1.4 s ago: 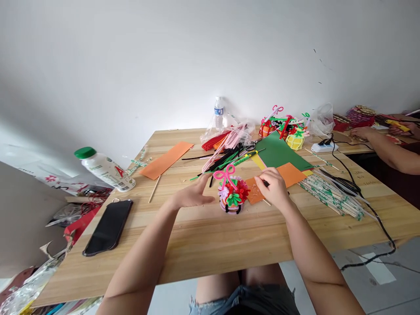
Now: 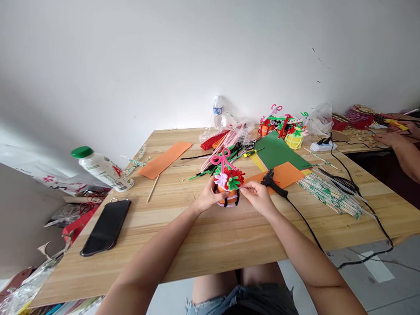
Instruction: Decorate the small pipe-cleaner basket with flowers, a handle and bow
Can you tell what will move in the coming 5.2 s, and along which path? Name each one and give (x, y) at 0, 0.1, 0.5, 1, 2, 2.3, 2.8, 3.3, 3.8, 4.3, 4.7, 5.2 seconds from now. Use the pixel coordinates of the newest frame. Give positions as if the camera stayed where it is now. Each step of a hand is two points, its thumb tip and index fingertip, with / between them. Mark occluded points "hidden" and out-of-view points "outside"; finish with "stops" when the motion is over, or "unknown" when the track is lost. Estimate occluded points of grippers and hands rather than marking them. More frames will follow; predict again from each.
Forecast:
right hand: (239, 189)/(241, 190) (240, 188)/(243, 190) (258, 176)/(259, 182) (239, 193)/(238, 194) (264, 173)/(264, 181) (281, 166)/(280, 172) (237, 192)/(235, 194) (262, 177)/(260, 183) (241, 190)/(238, 191) (241, 190)/(241, 195) (268, 178)/(268, 182) (240, 188)/(239, 182)

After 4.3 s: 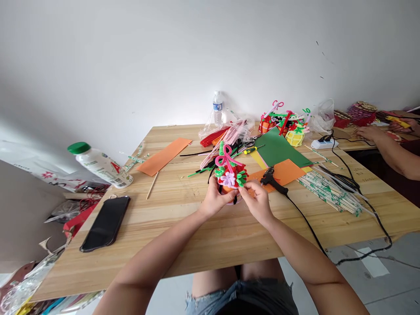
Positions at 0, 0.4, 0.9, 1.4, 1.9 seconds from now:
orange pipe-cleaner basket with flowers and pink bow: (230, 182) (228, 181) (229, 181) (239, 184) (232, 181)
left hand: (237, 191)/(222, 181) (233, 187)/(221, 178) (236, 190)/(223, 178) (227, 181)/(227, 182) (223, 181)/(221, 181)
right hand: (241, 187)/(241, 192) (268, 176)/(268, 179) (240, 185)/(238, 179) (247, 179)/(244, 175) (250, 181)/(246, 179)

